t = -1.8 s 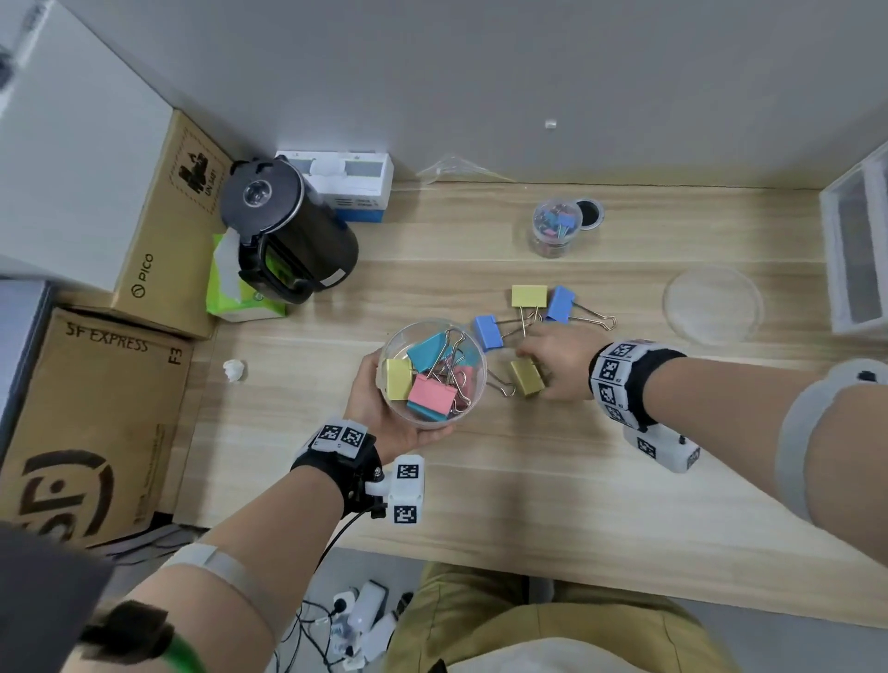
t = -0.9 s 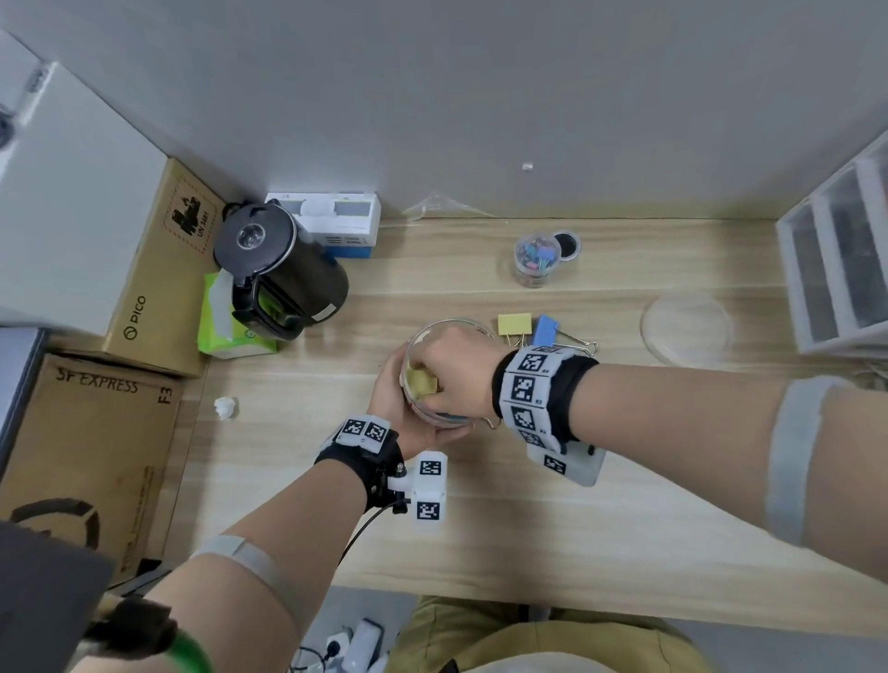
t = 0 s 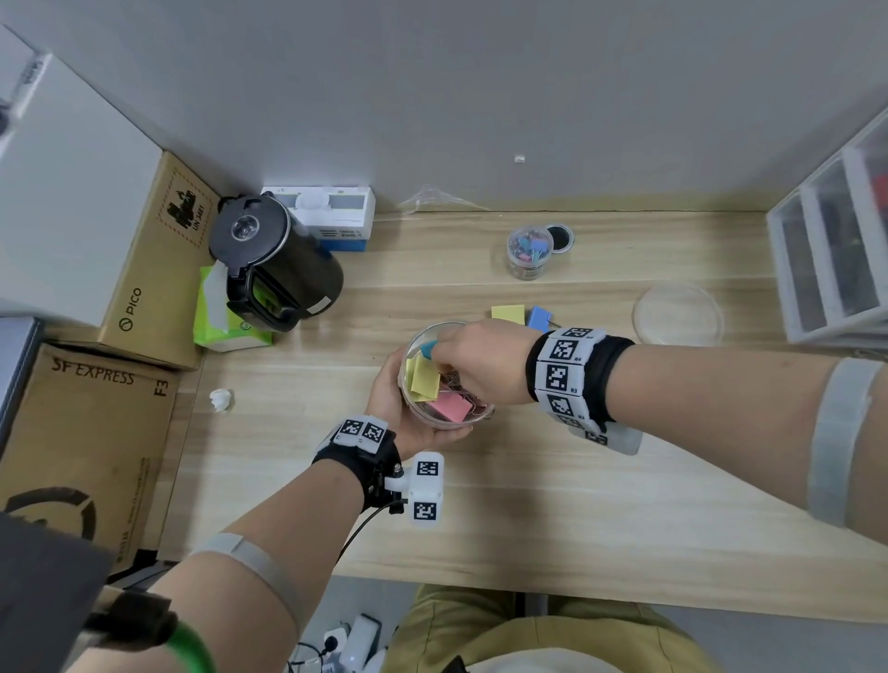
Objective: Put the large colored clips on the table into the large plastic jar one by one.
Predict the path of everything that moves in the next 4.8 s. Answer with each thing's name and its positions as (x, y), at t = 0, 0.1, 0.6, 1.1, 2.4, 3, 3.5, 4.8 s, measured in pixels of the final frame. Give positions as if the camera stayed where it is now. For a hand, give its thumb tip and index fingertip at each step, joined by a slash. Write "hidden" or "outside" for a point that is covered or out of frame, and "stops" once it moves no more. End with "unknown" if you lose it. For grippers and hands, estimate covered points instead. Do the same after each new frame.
large clear plastic jar: (444, 377) (442, 377) (401, 394) (411, 387) (443, 340) (454, 354) (446, 349) (379, 391)
large yellow binder clip: (426, 377) (420, 377) (377, 399) (385, 392) (424, 344) (436, 353) (422, 350) (350, 394)
large yellow binder clip: (508, 315) (508, 315) (508, 315) (501, 331) (464, 292) (462, 321) (460, 322) (383, 367)
large blue binder clip: (538, 319) (538, 319) (528, 328) (531, 325) hidden (477, 289) (486, 335) (400, 389)
large pink binder clip: (451, 405) (446, 405) (403, 425) (410, 417) (444, 367) (455, 379) (444, 377) (373, 423)
left hand: (421, 349)/(460, 375) (414, 346)/(457, 371) (371, 369)/(413, 386) (383, 362)/(419, 377) (415, 317)/(454, 339) (420, 328)/(463, 345) (415, 330)/(461, 342) (344, 377)/(387, 385)
right hand: (466, 369)/(445, 369) (461, 351)/(444, 353) (521, 351)/(523, 303) (526, 331)/(545, 317) (444, 287)/(477, 287) (466, 305)/(463, 282) (471, 326)/(510, 329) (475, 374)/(451, 336)

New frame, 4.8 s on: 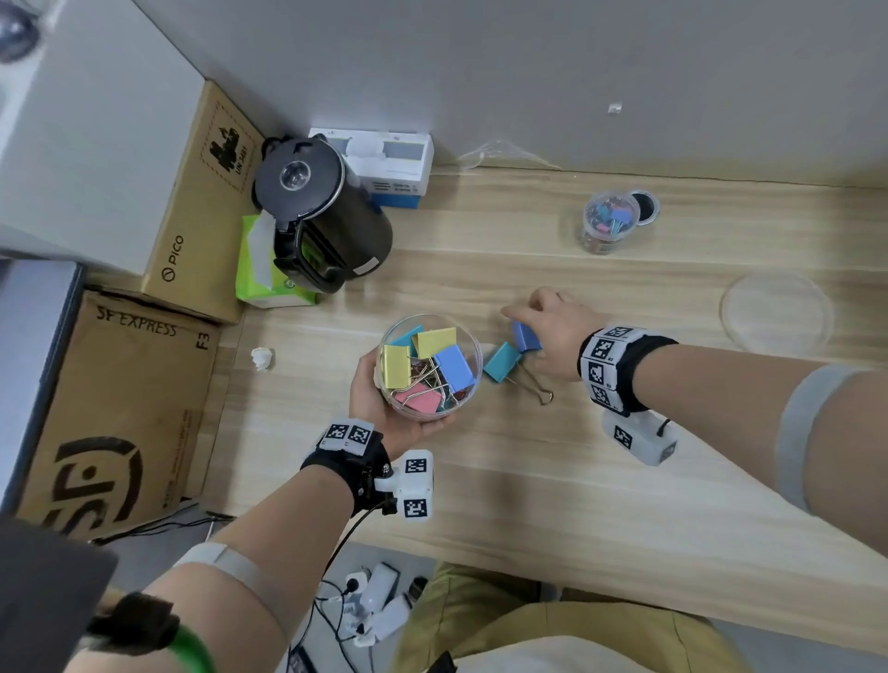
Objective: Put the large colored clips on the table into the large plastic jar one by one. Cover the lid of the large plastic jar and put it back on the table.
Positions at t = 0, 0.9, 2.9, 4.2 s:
large clear plastic jar: (429, 366) (435, 362) (497, 360) (599, 368)
large yellow binder clip: (436, 341) (442, 337) hidden (631, 343)
large blue binder clip: (454, 368) (460, 364) hidden (629, 379)
large blue binder clip: (526, 334) hidden (510, 375) (604, 394)
large teal binder clip: (502, 362) (515, 351) (502, 332) (597, 343)
left hand: (393, 349)/(436, 359) (403, 342)/(444, 354) (484, 330)/(520, 345) (584, 337)/(609, 352)
right hand: (533, 356)/(508, 312) (513, 352)/(537, 336) (515, 361)/(487, 304) (744, 354)/(791, 282)

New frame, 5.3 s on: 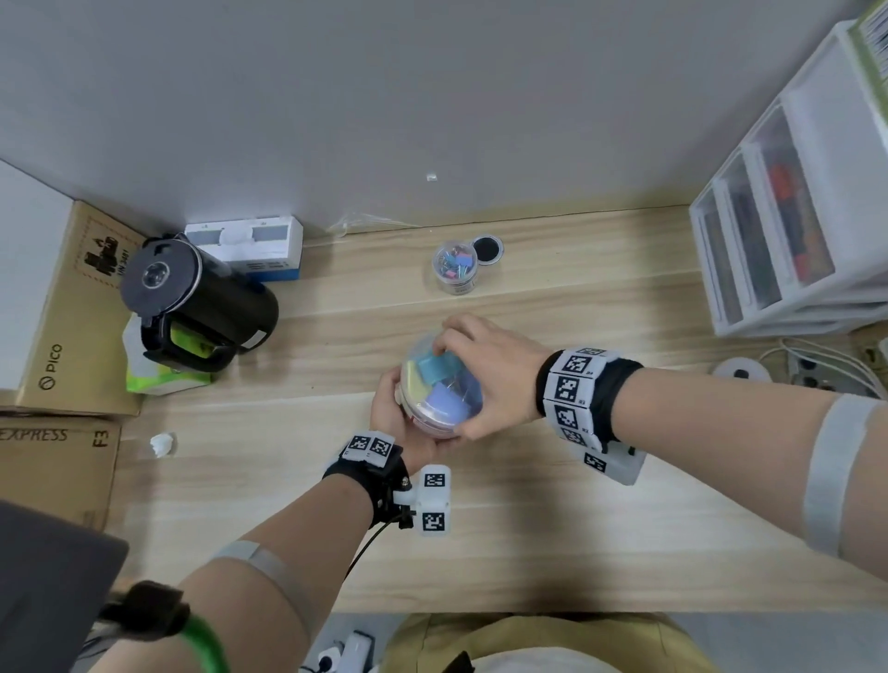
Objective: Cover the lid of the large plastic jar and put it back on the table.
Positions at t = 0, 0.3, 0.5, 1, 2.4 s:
large clear plastic jar: (440, 390) (438, 391) (445, 390) (467, 370) (515, 250)
round translucent jar lid: (443, 380) (438, 374) (448, 378) (469, 355) (515, 237)
large teal binder clip: (436, 366) (441, 366) (448, 366) (475, 346) hidden
left hand: (414, 367)/(454, 378) (410, 370)/(452, 384) (410, 367)/(451, 378) (443, 351)/(478, 364) (530, 315)/(511, 263)
right hand: (459, 433)/(440, 353) (426, 413)/(461, 354) (415, 388)/(474, 339) (444, 380)/(481, 315) (507, 286)/(520, 216)

